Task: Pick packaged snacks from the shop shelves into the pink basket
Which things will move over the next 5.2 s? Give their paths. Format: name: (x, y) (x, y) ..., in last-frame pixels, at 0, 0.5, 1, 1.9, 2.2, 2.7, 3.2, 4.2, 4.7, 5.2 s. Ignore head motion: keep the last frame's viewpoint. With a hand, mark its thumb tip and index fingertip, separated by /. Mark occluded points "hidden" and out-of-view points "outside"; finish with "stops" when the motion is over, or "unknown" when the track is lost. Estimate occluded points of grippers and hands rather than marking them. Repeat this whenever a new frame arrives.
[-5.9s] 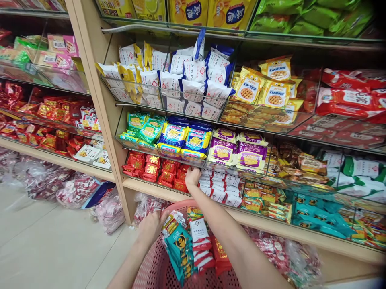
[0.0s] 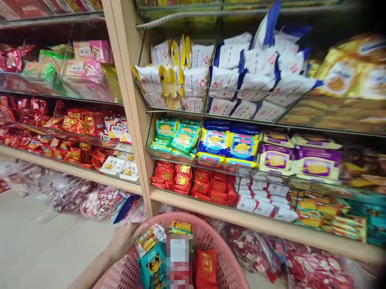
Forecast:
pink plastic basket: (174, 267) (171, 281) (158, 282) (159, 278) (160, 282) (161, 288) outside outside outside outside
red packet with gold lettering: (183, 169) (183, 169) (183, 169) (183, 171) (184, 171) (184, 171) (179, 174) outside outside outside
left hand: (148, 223)/(136, 238) (142, 223)/(131, 239) (132, 223)/(122, 241) (135, 219)/(126, 238) (139, 218)/(129, 235) (139, 219)/(130, 234) stops

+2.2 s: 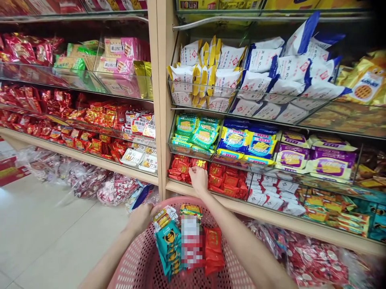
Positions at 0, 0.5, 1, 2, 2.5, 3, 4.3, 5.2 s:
pink plastic basket: (182, 257) (183, 263) (185, 266) (186, 276) (184, 276) (185, 271) (189, 263) (189, 259)
red packet with gold lettering: (199, 165) (199, 165) (199, 167) outside outside (149, 285) (157, 265) (157, 265)
right hand: (191, 168)/(189, 172) (190, 166)/(187, 168) (196, 171)/(194, 174) outside (145, 283)/outside (143, 266)/(146, 265) (217, 177)/(215, 178) (207, 169)/(205, 171)

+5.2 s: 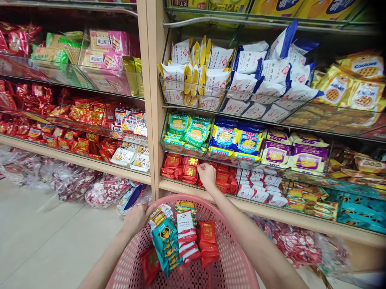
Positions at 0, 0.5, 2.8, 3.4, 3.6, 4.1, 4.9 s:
pink plastic basket: (182, 255) (183, 255) (181, 266) stops
red packet with gold lettering: (192, 162) (191, 164) (146, 274) (149, 260) (147, 256) (148, 259) (146, 259)
right hand: (199, 167)/(197, 169) (200, 163)/(199, 165) (139, 253)/(138, 255) outside outside/(131, 280) outside/(137, 283) outside/(139, 276)

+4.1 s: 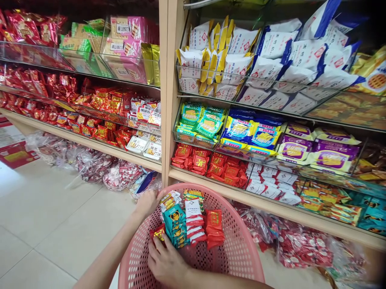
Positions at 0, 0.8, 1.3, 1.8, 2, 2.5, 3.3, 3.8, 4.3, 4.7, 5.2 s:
pink plastic basket: (191, 246) (189, 244) (187, 239) (190, 236) (190, 237) (190, 237) (190, 241) stops
red packet with gold lettering: (201, 153) (201, 153) (201, 153) (197, 157) (195, 158) (193, 159) (194, 161) (192, 188) (166, 273) (155, 246) (156, 237)
right hand: (151, 265)/(148, 253) (153, 262)/(150, 247) (158, 250)/(155, 242) (193, 159)/(192, 161) (192, 159)/(193, 161) (192, 158)/(192, 160) (195, 161)/(195, 161) (204, 181)/(203, 186) (174, 264)/(180, 265) (170, 252)/(169, 253) (166, 251)/(163, 250)

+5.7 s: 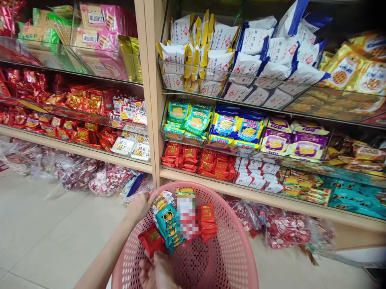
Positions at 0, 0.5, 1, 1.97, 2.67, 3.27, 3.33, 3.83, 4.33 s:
red packet with gold lettering: (191, 153) (191, 153) (191, 153) (186, 155) (181, 157) (170, 161) (169, 167) (154, 250) (153, 237)
right hand: (141, 248)/(140, 244) (142, 243)/(141, 241) (161, 249)/(156, 254) (185, 153)/(184, 152) (179, 151)/(178, 153) (176, 163)/(178, 167) (178, 170)/(180, 175) (161, 251)/(166, 260) (162, 245)/(163, 245)

